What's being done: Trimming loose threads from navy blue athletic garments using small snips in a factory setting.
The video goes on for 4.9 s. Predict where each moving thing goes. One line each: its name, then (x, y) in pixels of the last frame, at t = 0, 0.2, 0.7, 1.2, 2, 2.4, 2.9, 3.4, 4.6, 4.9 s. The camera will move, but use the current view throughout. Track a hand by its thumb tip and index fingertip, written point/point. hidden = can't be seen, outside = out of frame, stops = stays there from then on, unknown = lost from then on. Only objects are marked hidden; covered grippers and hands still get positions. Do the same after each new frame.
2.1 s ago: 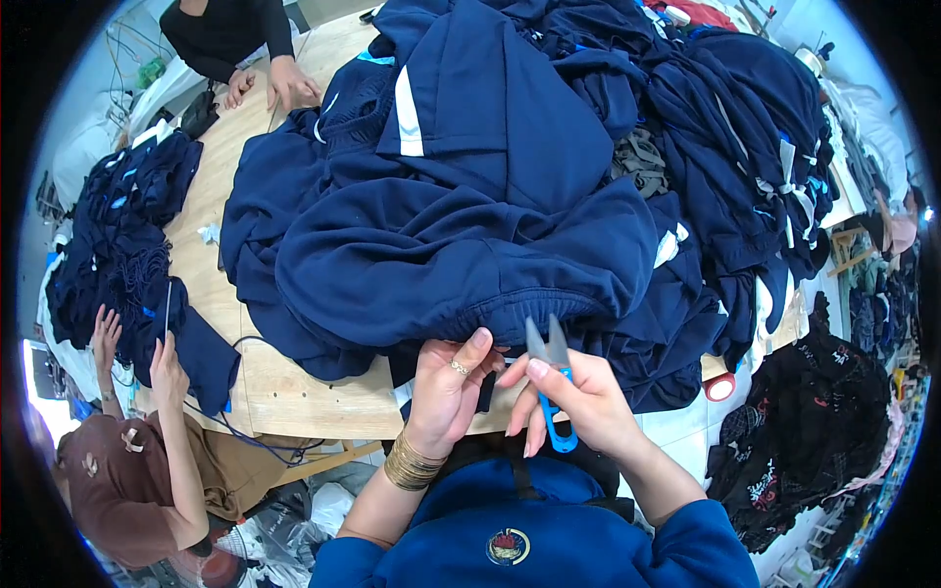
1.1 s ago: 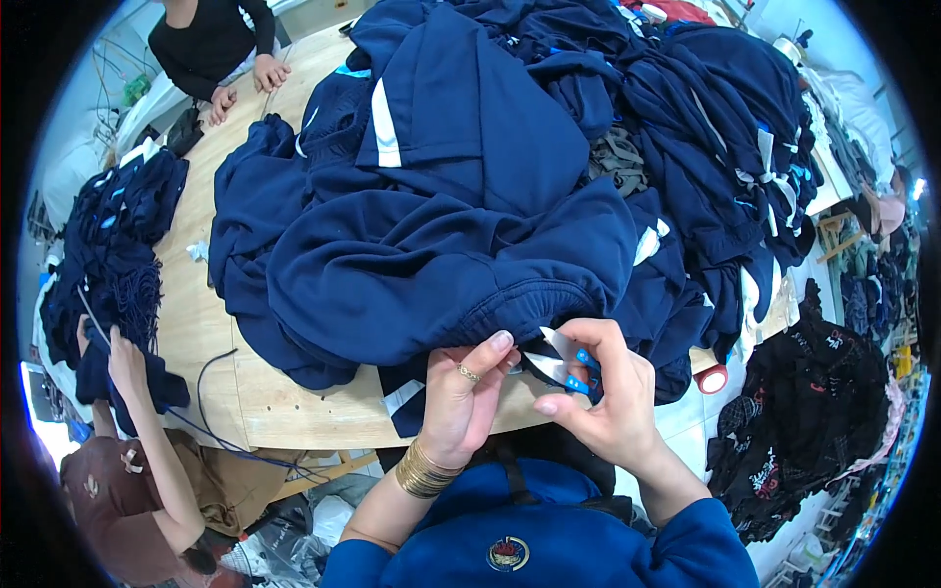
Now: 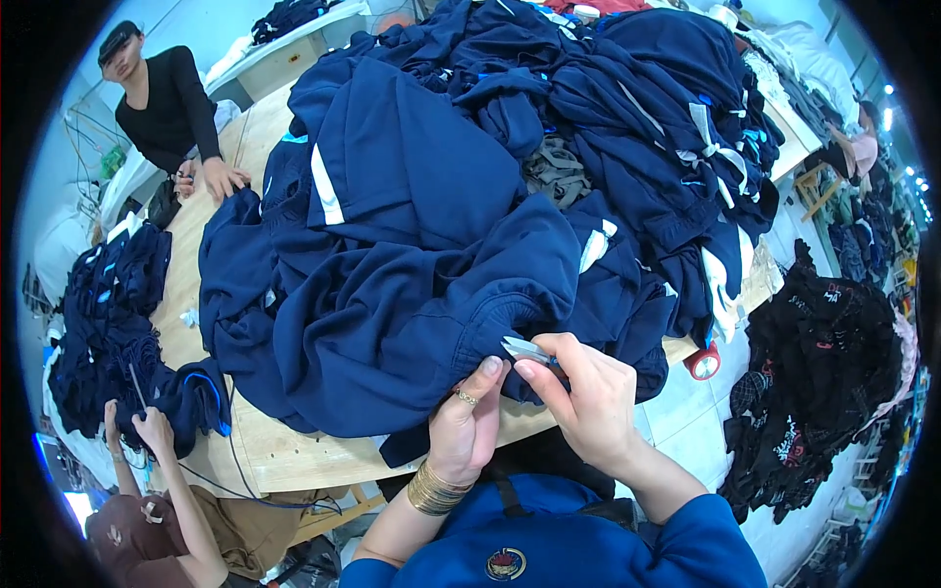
blue-handled thread snips: (538, 354) (536, 353) (542, 359) (542, 357) (539, 359) (538, 362) (512, 373) (470, 380) (461, 376) (479, 394)
navy shorts with elastic waistband: (434, 326) (434, 328) (434, 329) (434, 331) (434, 328) (438, 328) (421, 335) (355, 377) (363, 386) (402, 374)
left hand: (479, 365)/(494, 349) (486, 363)/(490, 339) (481, 364)/(470, 333) (486, 370)/(479, 346) (485, 364)/(487, 345) (488, 366)/(499, 352) (446, 398)/(459, 380) (375, 417)/(376, 390) (377, 429)/(391, 423) (396, 427)/(410, 428)
right hand: (520, 370)/(537, 350) (522, 366)/(538, 348) (528, 372)/(549, 352) (529, 373)/(547, 350) (524, 373)/(544, 353) (522, 375)/(539, 360) (499, 376)/(485, 337) (427, 395)/(443, 376) (423, 404)/(428, 405) (447, 411)/(451, 413)

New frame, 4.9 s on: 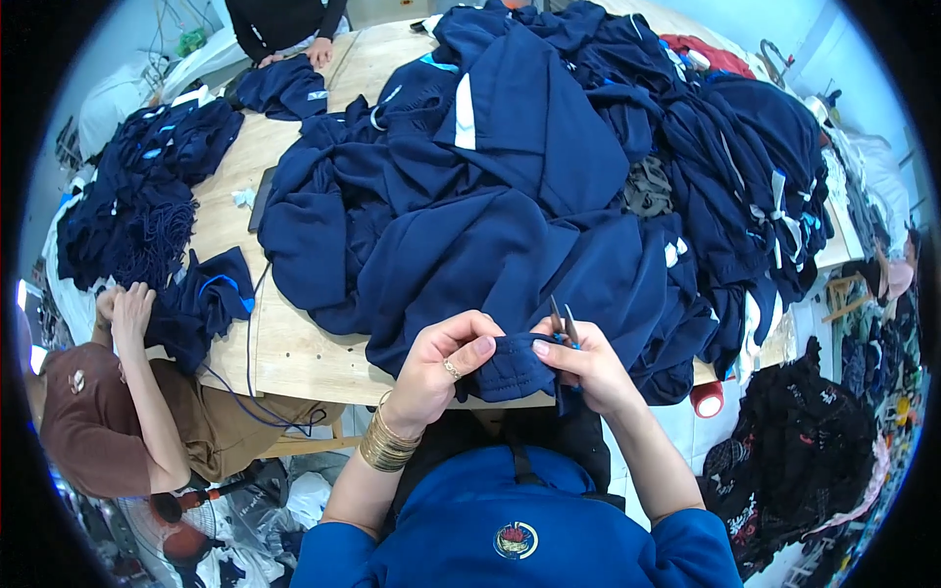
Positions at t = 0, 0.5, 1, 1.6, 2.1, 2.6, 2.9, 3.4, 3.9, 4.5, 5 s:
blue-handled thread snips: (568, 335) (608, 347) (580, 348) (613, 318) (776, 223) (574, 296) (659, 227) (781, 201) (760, 218) (589, 315) (579, 382)
navy shorts with elastic waistband: (507, 294) (517, 294) (520, 295) (517, 295) (553, 294) (504, 302) (531, 312) (552, 288) (549, 305) (544, 314) (557, 311)
left hand: (491, 340)/(500, 347) (503, 342)/(501, 354) (510, 344)/(506, 362) (509, 357)/(510, 354) (398, 309)/(425, 296) (492, 318)/(512, 298) (457, 296)/(476, 220) (331, 272)/(358, 246) (375, 269)/(402, 253) (522, 359)/(520, 345) (522, 360)/(526, 347)
right hand: (535, 342)/(531, 348) (567, 350)/(571, 326) (550, 357)/(546, 342) (582, 319)/(583, 326) (750, 216)/(742, 220) (552, 323)/(550, 284) (639, 220)/(654, 204) (759, 187)/(750, 194) (732, 217)/(730, 226) (550, 329)/(556, 332) (562, 363)/(558, 341)

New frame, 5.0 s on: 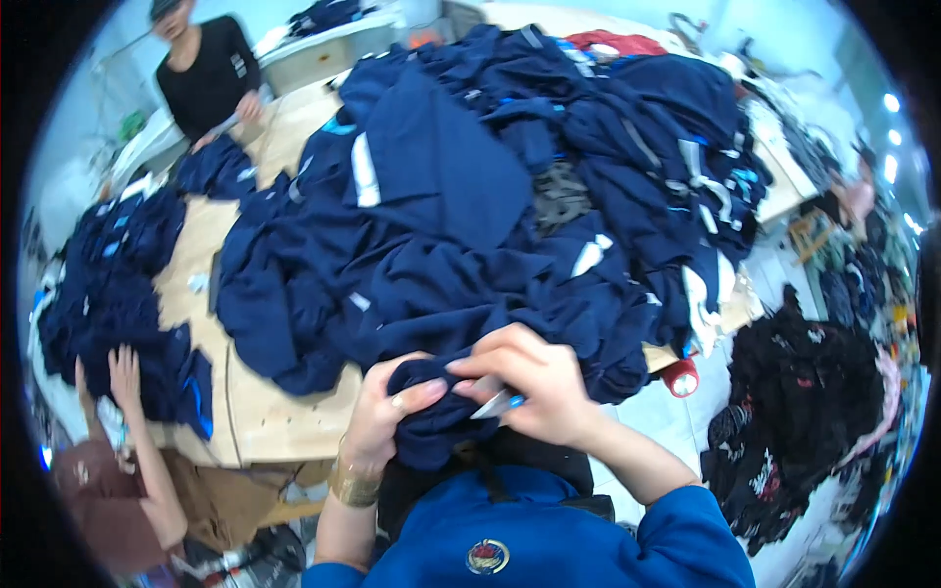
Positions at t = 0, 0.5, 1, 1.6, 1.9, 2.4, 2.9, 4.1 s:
blue-handled thread snips: (498, 400) (493, 391) (530, 376) (513, 386) (517, 377) (568, 332) (529, 361) (694, 235)
navy shorts with elastic waistband: (463, 338) (495, 331) (471, 341) (459, 345) (459, 347) (451, 346) (446, 352) (474, 347)
left hand: (439, 389)/(446, 377) (443, 389)/(447, 377) (458, 391)/(463, 378) (459, 401)/(467, 390) (461, 404)/(468, 392) (384, 418)/(410, 396) (396, 411)/(418, 395) (315, 382)/(329, 358)
right hand: (481, 384)/(466, 366) (500, 381)/(485, 361) (513, 395)/(529, 362) (507, 400)/(517, 377) (504, 395)/(512, 366) (536, 337)/(537, 353) (503, 370)/(510, 346) (673, 235)/(657, 230)

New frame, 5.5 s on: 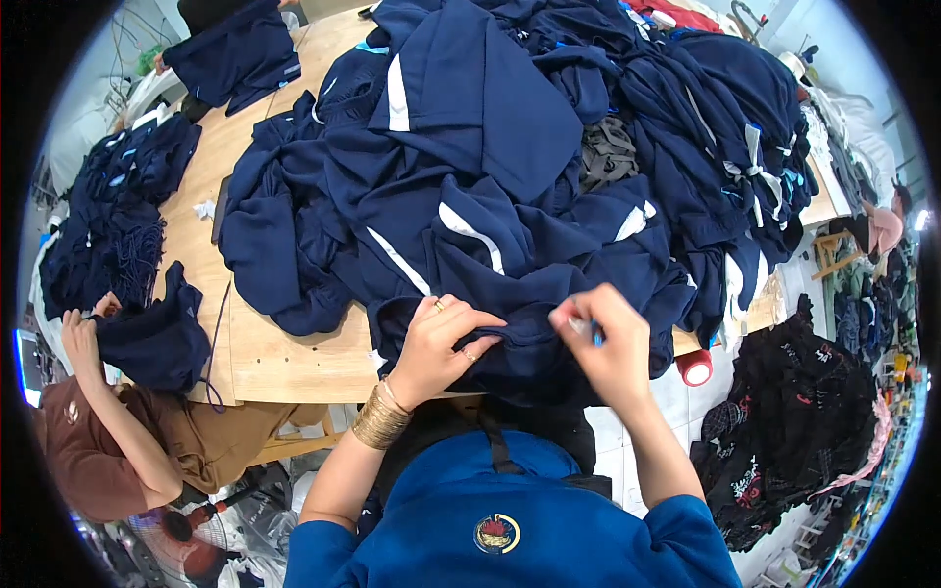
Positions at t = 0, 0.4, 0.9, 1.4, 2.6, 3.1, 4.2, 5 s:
blue-handled thread snips: (585, 329) (558, 350) (581, 323) (544, 332) (558, 347) (549, 342) (519, 340) (724, 284)
navy shorts with elastic waistband: (515, 301) (513, 295) (513, 296) (514, 295) (516, 294) (512, 293) (493, 292) (569, 298)
left hand: (490, 344)/(494, 323) (498, 341)/(492, 329) (500, 350)/(497, 334) (499, 340)/(503, 321) (504, 336)/(503, 332) (493, 320)/(496, 316) (471, 305)/(471, 305) (503, 317)/(508, 293)
right hand: (558, 325)/(568, 315) (527, 342)/(530, 324) (544, 326)/(546, 323) (538, 330)/(539, 316) (544, 365)/(559, 340) (535, 357)/(548, 335) (512, 366)/(515, 330) (693, 276)/(691, 263)

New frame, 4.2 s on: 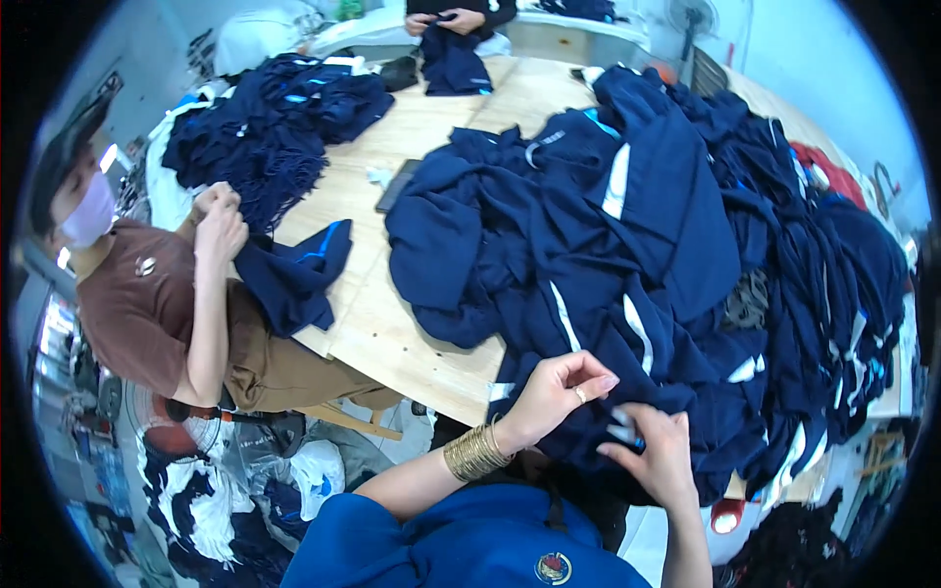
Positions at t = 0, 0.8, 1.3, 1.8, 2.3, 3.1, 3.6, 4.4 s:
blue-handled thread snips: (626, 429) (798, 438) (785, 438) (612, 451) (676, 424) (748, 432) (659, 455) (684, 425)
navy shorts with elastic waistband: (625, 382) (695, 413) (695, 413) (666, 372) (666, 383) (680, 395) (693, 402) (653, 400)
left hand: (612, 385)/(608, 386) (627, 406)/(636, 388) (618, 341)/(637, 345) (602, 316)/(619, 289) (601, 348)/(624, 314) (601, 363)/(642, 333) (656, 383)/(664, 362) (610, 360)/(613, 338)
right hand: (610, 448)/(627, 420) (780, 426)/(782, 416) (779, 421)/(787, 415) (607, 455)/(615, 425) (669, 416)/(680, 404) (737, 415)/(745, 405) (652, 440)/(667, 416) (683, 424)/(692, 406)

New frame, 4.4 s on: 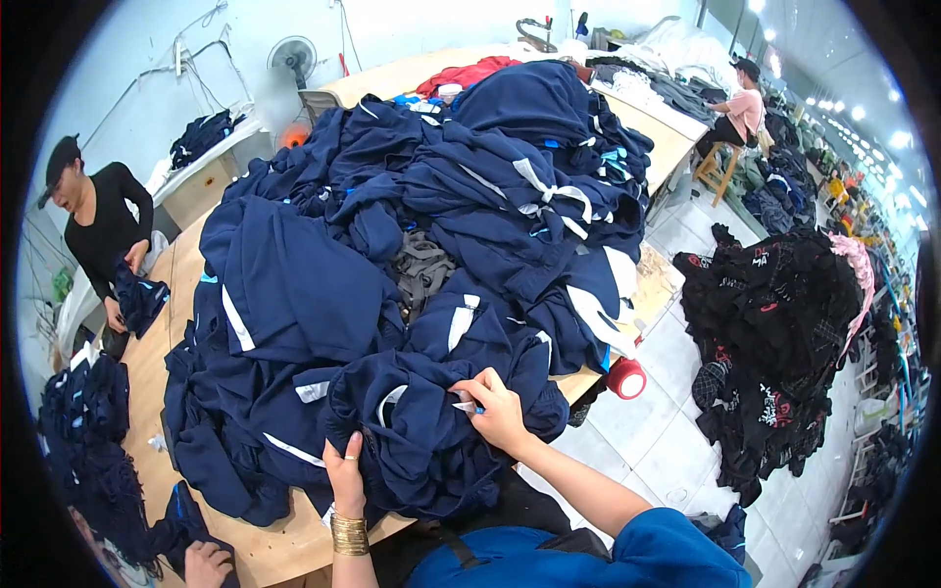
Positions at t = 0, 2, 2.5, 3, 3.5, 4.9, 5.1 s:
blue-handled thread snips: (469, 404) hidden outside (107, 383) (200, 371) hidden hidden
navy shorts with elastic waistband: (412, 426) (418, 458) stops
navy shorts with white stripe: hidden (459, 152) (269, 359) (192, 469) (243, 488) stops
navy shorts with light blue stripe: hidden hidden hidden hidden hidden (438, 98) (396, 200)
left hand: (356, 435)/(348, 415) (377, 418)/(293, 341) (226, 502)/(230, 478) (242, 571)/(238, 556) (266, 572)/(235, 583) (365, 331)/(268, 265) (308, 372)/(278, 322)

